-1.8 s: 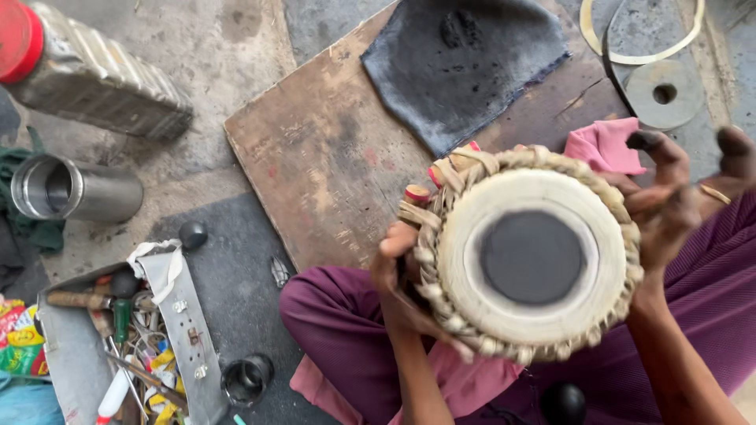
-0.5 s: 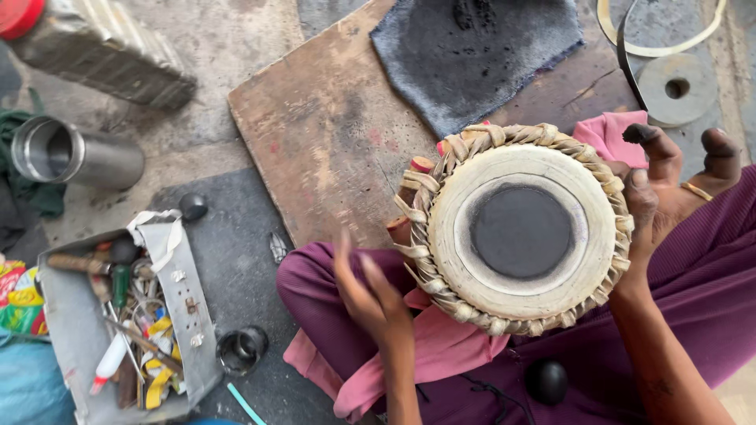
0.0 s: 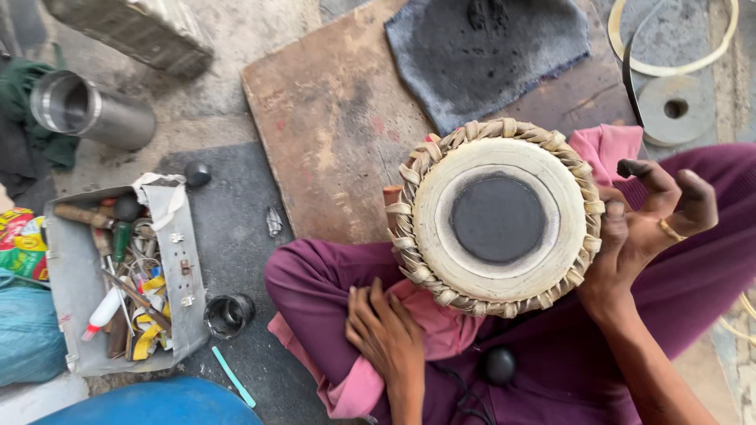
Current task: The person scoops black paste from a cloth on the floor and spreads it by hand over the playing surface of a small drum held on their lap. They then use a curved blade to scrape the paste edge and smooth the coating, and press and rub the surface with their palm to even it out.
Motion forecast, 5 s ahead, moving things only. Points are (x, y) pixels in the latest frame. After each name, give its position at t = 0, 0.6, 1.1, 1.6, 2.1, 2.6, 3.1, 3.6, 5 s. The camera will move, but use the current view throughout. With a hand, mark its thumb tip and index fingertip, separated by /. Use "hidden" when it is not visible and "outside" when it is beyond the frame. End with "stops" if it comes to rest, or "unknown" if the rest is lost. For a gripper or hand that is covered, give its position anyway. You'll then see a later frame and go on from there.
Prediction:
small tabla drum: (496, 218) (519, 232) (524, 236) (527, 233) (531, 235) (530, 235) (522, 233) stops
left hand: (393, 307)/(374, 289) (444, 213)/(429, 157) (499, 191)/(507, 133) (490, 185)/(497, 147) (488, 189)/(494, 153) (491, 191)/(491, 154) stops
right hand: (613, 197)/(683, 180) (630, 277)/(716, 283) (626, 300)/(729, 306) (525, 307)/(532, 258) (563, 317)/(560, 301) (555, 306)/(544, 271) (586, 302)/(580, 261) (584, 300)/(576, 263) (538, 317)/(508, 292)

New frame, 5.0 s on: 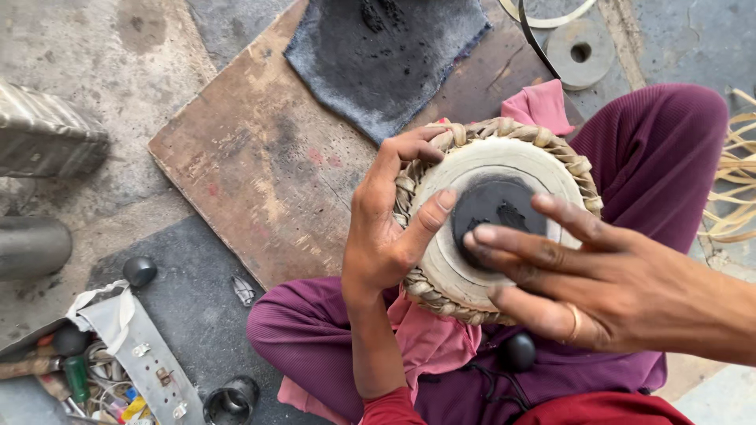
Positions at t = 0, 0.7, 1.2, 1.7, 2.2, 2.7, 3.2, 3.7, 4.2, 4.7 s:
left hand: (451, 194)/(435, 161) (453, 194)/(437, 161) (457, 197)/(439, 163) (463, 195)/(442, 161) (460, 196)/(436, 165) (460, 199)/(434, 170) (446, 192)/(431, 176) (452, 194)/(436, 177) (454, 195)/(434, 175) (443, 195)/(429, 174)
right hand: (535, 291)/(503, 283) (571, 305)/(543, 277) (577, 297)/(533, 256) (554, 249)/(515, 210) (538, 248)/(496, 218) (547, 294)/(507, 252) (559, 314)/(523, 284) (579, 265)/(550, 237) (554, 254)/(528, 226) (535, 286)/(506, 251)

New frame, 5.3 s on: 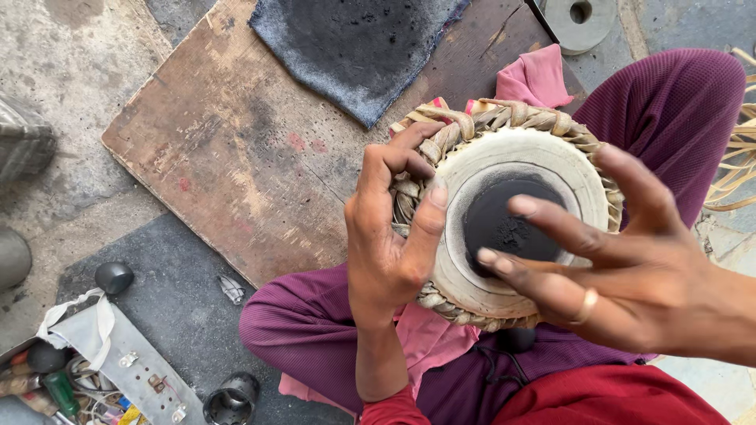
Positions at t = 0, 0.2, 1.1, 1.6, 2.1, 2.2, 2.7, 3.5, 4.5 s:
small tabla drum: (508, 216) (506, 218) (511, 217) (539, 201) (528, 203) (529, 205) (529, 203) (532, 200) (535, 199)
left hand: (436, 185)/(422, 169) (440, 192)/(417, 182) (430, 184)/(420, 188) (464, 191)/(443, 135) (449, 188)/(441, 121) (446, 189)/(440, 119) (445, 193)/(440, 122) (448, 187)/(445, 117) (450, 189)/(444, 115)
right hand: (535, 283)/(513, 257) (535, 239)/(506, 204) (574, 247)/(596, 184) (612, 181)/(606, 147) (591, 261)/(554, 230) (595, 241)/(556, 215) (582, 240)/(540, 216) (593, 218)/(550, 206) (607, 219)/(563, 234)

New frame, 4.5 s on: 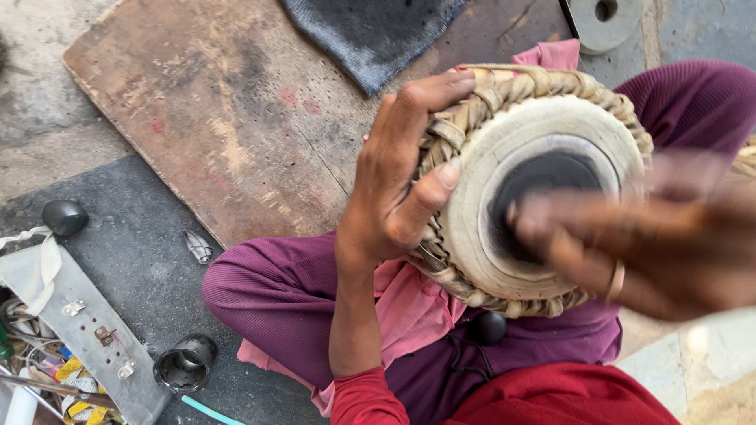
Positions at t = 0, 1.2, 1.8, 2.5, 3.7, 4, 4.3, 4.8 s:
right hand: (597, 226)/(553, 235) (611, 278)/(583, 254) (589, 253)/(565, 224) (567, 232)/(541, 193) (548, 217)/(513, 204) (579, 250)/(565, 228) (554, 281)/(540, 255) (586, 268)/(580, 248)

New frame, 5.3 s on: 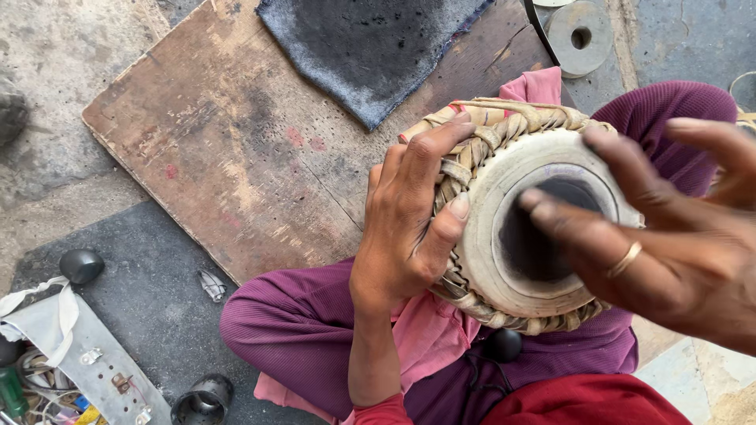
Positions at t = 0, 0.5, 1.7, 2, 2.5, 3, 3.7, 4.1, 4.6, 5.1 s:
left hand: (466, 211)/(459, 131) (462, 206)/(456, 131) (462, 206)/(455, 131) (464, 204)/(457, 127) (464, 210)/(458, 135) (472, 213)/(434, 132) (475, 197)/(480, 134) (459, 190)/(483, 140) (450, 187)/(470, 138) (444, 193)/(465, 144)
right hand: (574, 247)/(551, 214) (580, 290)/(569, 278) (567, 252)/(539, 222) (605, 279)/(600, 256) (571, 235)/(550, 213) (629, 230)/(624, 196) (568, 286)/(553, 263) (589, 228)/(566, 199) (544, 269)/(530, 235) (573, 292)/(566, 264)

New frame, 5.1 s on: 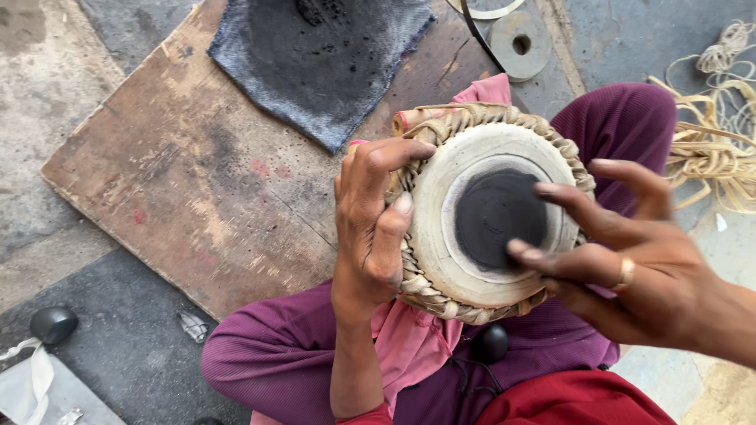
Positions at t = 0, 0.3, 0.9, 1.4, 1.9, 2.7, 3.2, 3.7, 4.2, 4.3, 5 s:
left hand: (405, 206)/(420, 157) (411, 207)/(424, 158) (411, 204)/(401, 155) (420, 206)/(405, 135) (425, 199)/(407, 128) (412, 199)/(408, 134) (411, 201)/(409, 133) (406, 202)/(410, 137) (406, 202)/(408, 137) (403, 201)/(406, 136) (405, 207)/(408, 149)
right hand: (544, 285)/(531, 259) (513, 266)/(497, 246) (564, 213)/(567, 166) (555, 230)/(553, 215) (552, 277)/(529, 257) (570, 262)/(566, 240) (531, 223)/(499, 201) (543, 265)/(525, 252) (538, 228)/(532, 203) (545, 249)/(541, 226) (520, 239)/(494, 218)

